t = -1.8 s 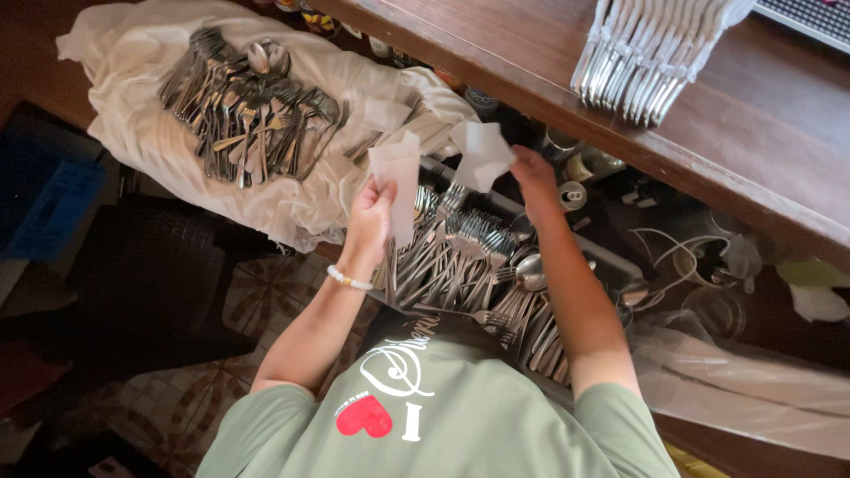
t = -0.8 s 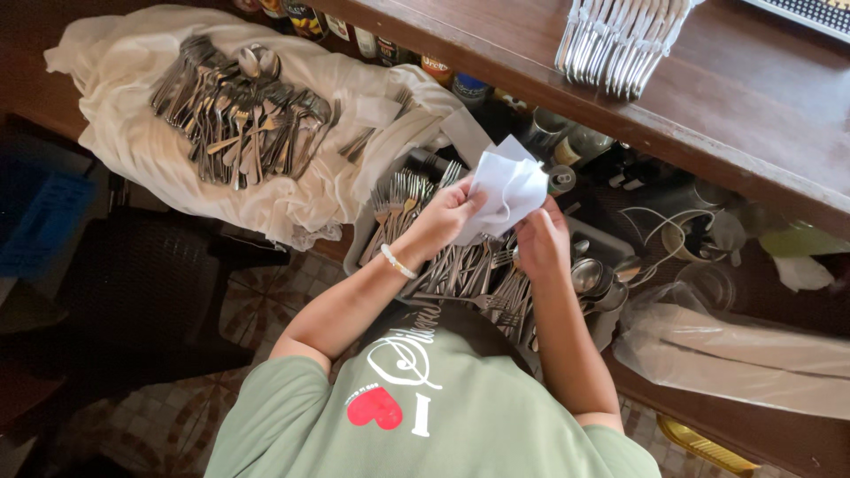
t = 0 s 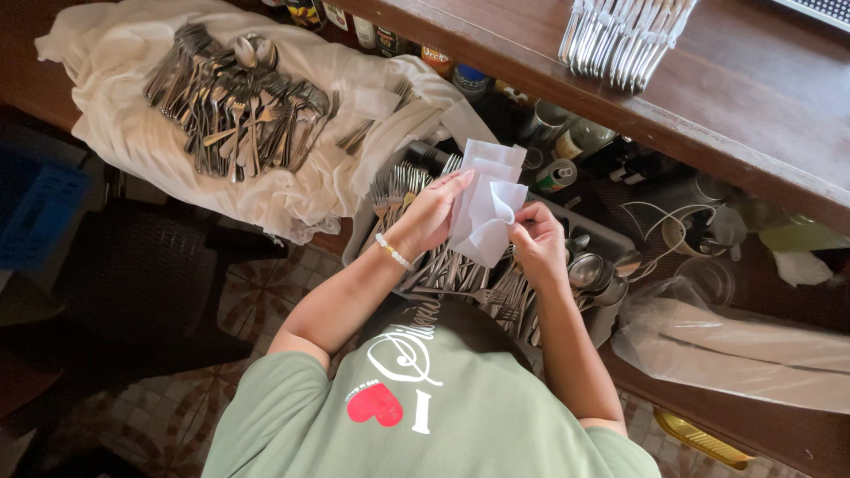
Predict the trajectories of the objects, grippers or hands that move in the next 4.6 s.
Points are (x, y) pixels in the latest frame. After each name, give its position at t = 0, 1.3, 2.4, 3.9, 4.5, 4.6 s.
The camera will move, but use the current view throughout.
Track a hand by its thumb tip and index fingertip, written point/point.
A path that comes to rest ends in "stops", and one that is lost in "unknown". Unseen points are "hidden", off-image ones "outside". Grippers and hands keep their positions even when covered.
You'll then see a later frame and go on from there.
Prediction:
white paper napkins: (483, 199) (410, 138) (441, 202) (435, 185) stops
metal fork: (458, 293) (458, 293) (570, 266) hidden (555, 269) (592, 270)
metal spoon: hidden hidden hidden (581, 274) (582, 247) (622, 253)
left hand: (467, 175)/(484, 174) (409, 152)/(413, 136) (470, 199)/(467, 192) (427, 190)/(428, 175) (434, 189)/(436, 176) (435, 188)/(437, 177)
right hand: (510, 222)/(514, 220) (539, 271)/(541, 268) (608, 253)/(593, 248) (570, 290)/(573, 292) (573, 264)/(569, 262) (609, 264)/(606, 262)

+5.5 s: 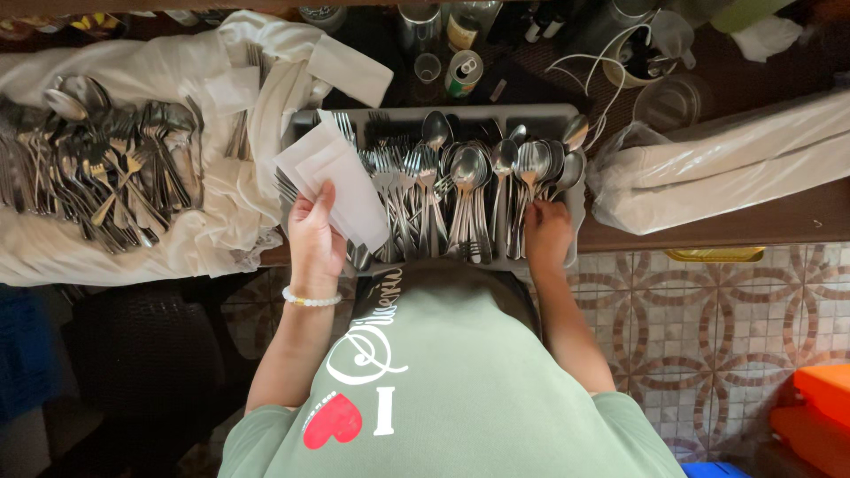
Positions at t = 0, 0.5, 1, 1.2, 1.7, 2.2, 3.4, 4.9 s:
white paper napkins: (333, 182) (332, 182) (364, 179) (372, 185) (355, 203) (375, 199) (377, 224) (362, 173)
metal fork: (529, 197) (541, 194) (493, 204) (445, 213) (427, 217) (425, 219) (410, 216) (394, 121)
metal spoon: (533, 173) (536, 176) (481, 171) (422, 191) (399, 201) (418, 217) (411, 218) (397, 121)
left hand: (327, 184)/(326, 169) (329, 188)/(328, 174) (364, 182)/(369, 170) (368, 189)/(377, 173) (303, 191)/(346, 183) (353, 192)/(376, 174) (328, 217)/(340, 188) (324, 180)/(330, 159)
right hand: (531, 207)/(536, 203) (541, 205)/(544, 207) (495, 208)/(495, 207) (453, 222)/(452, 221) (437, 228)/(438, 225) (434, 228)/(436, 224) (415, 178)/(409, 164) (409, 175)/(416, 137)

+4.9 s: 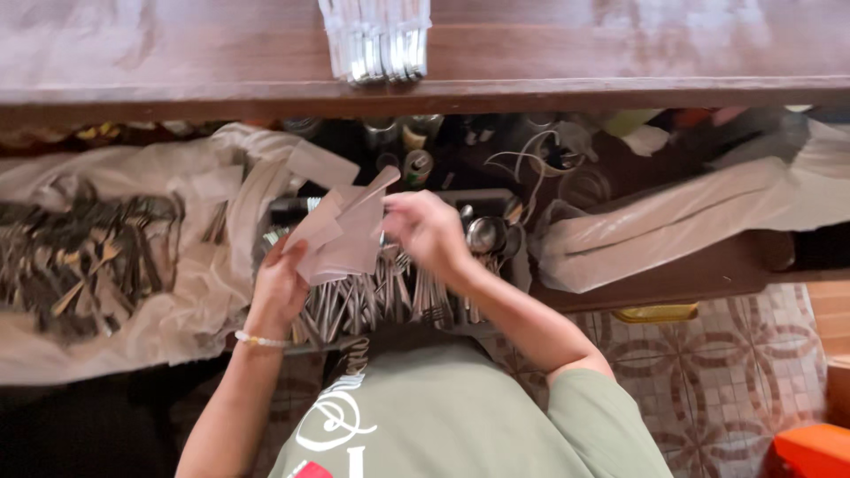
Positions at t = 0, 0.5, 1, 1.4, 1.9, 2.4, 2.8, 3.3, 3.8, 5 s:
white paper napkins: (340, 235) (360, 216) (363, 245) (359, 233) (354, 222) (348, 219) (339, 231) (324, 248) (345, 264) (366, 274)
metal fork: (365, 194) (398, 193) (429, 214) (419, 213) (399, 195) (393, 192) (378, 223) (365, 269) (393, 304) (408, 297)
metal spoon: (368, 194) (400, 192) (434, 217) (426, 219) (405, 199) (398, 196) (380, 227) (366, 269) (394, 304) (409, 297)
left hand: (304, 245)/(308, 228) (333, 233)/(339, 212) (345, 237)/(360, 213) (337, 237)/(343, 211) (316, 229)/(322, 205) (311, 231)/(316, 208) (298, 238)/(307, 211) (287, 224)/(296, 195) (326, 246)/(346, 231) (346, 250)/(362, 238)
right hand: (384, 232)/(388, 202) (356, 266)/(336, 245) (354, 238)/(353, 232) (382, 254)/(369, 213) (358, 263)/(377, 241) (368, 242)/(375, 237) (380, 242)/(383, 214) (380, 274)/(383, 275) (368, 241)/(370, 239) (366, 259)/(364, 258)

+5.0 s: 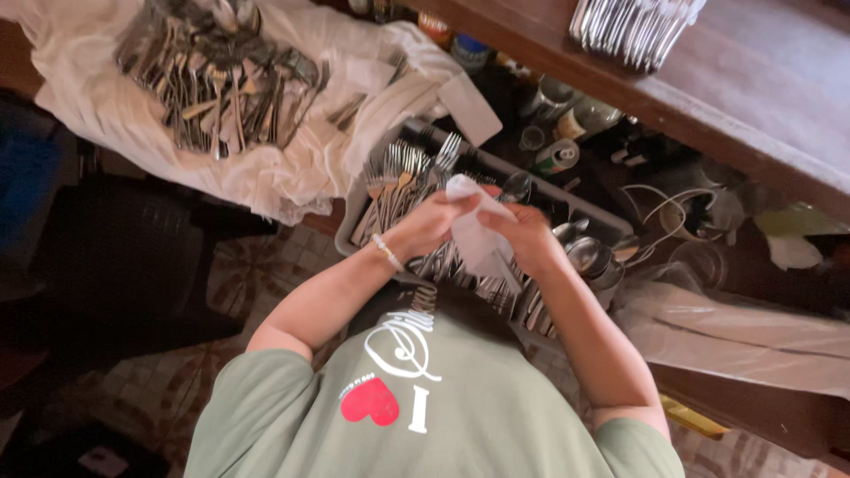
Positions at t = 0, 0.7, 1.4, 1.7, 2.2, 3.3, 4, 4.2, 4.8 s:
white paper napkins: (478, 228) (462, 204) (453, 188) (457, 173) (461, 180) (456, 176) (460, 179) (472, 182) (477, 177)
metal fork: (505, 270) (534, 252) (466, 255) (453, 229) (453, 228) (459, 257) (455, 256) (459, 256) (475, 228)
metal spoon: (506, 271) (534, 253) (466, 255) (453, 229) (453, 228) (459, 257) (455, 256) (459, 256) (475, 224)
left hand: (477, 197)/(495, 194) (473, 199)/(488, 191) (452, 176)/(462, 175) (445, 175)/(463, 208) (452, 186)/(467, 213) (466, 181)/(456, 217) (480, 189)/(491, 206) (485, 194)/(500, 214) (482, 216)/(488, 216)
right hand: (486, 214)/(481, 212) (480, 239)/(478, 206) (481, 253)/(457, 253) (448, 259)/(448, 253) (442, 259)/(445, 251) (470, 268)/(450, 270) (462, 273)/(449, 271) (457, 280)/(442, 277) (464, 259)/(472, 254)

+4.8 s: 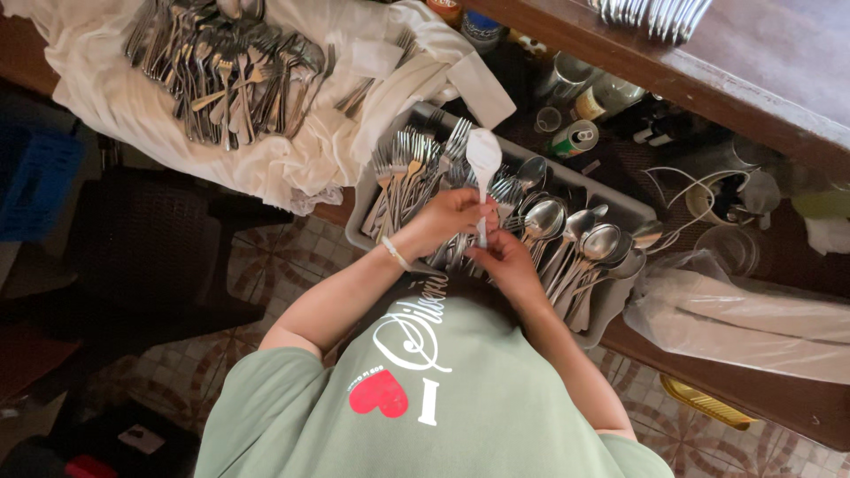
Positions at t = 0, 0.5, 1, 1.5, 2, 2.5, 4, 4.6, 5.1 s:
white paper napkins: (483, 163) (498, 158) (497, 123) outside outside outside stops
metal fork: (482, 216) (488, 205) (504, 174) outside outside (720, 20) stops
metal spoon: (482, 212) (490, 199) (504, 167) outside outside (720, 20) stops
white paper napkin: (481, 90) (481, 90) (481, 90) (481, 90) (481, 90) (464, 84) (547, 150) (490, 128) (547, 148)
left hand: (488, 205)/(494, 205) (490, 208)/(494, 201) (500, 187)/(509, 166) (444, 214)/(450, 202) (456, 228)/(463, 220) (447, 232)/(453, 226) (540, 184)/(544, 143) (437, 112)/(458, 107) (542, 171)/(544, 161)
right hand: (471, 250)/(478, 244) (468, 241)/(480, 224) (492, 219)/(498, 208) outside outside (470, 100)/(474, 94) (539, 186)/(543, 179) (587, 176)/(585, 169) (545, 177)/(553, 174)

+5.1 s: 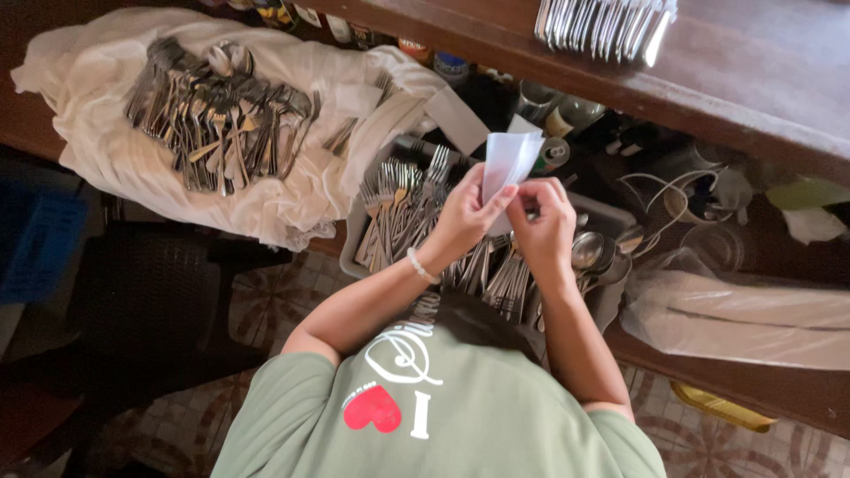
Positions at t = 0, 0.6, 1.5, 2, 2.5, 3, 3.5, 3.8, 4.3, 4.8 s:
white paper napkin: (509, 169) (501, 192) (484, 202) (388, 182) (346, 203) (385, 193) (457, 206) (462, 215) (460, 224) (430, 206)
white paper napkin: (456, 119) (456, 119) (456, 119) (456, 119) (436, 110) (472, 124) (484, 228) (480, 245) (481, 247) (442, 222)
left hand: (507, 190)/(509, 181) (491, 193)/(499, 186) (465, 181)/(486, 177) (355, 174)/(362, 164) (336, 199)/(340, 186) (382, 192)/(389, 179) (451, 201)/(461, 193) (450, 199)/(464, 197) (456, 217)/(463, 204) (411, 196)/(420, 187)
right hand: (509, 195)/(517, 192) (533, 190)/(528, 186) (505, 202)/(506, 201) (473, 149)/(470, 144) (447, 128)/(449, 125) (492, 128)/(480, 122) (501, 230)/(497, 219) (499, 244)/(496, 237) (498, 245)/(491, 236) (470, 254)/(468, 242)

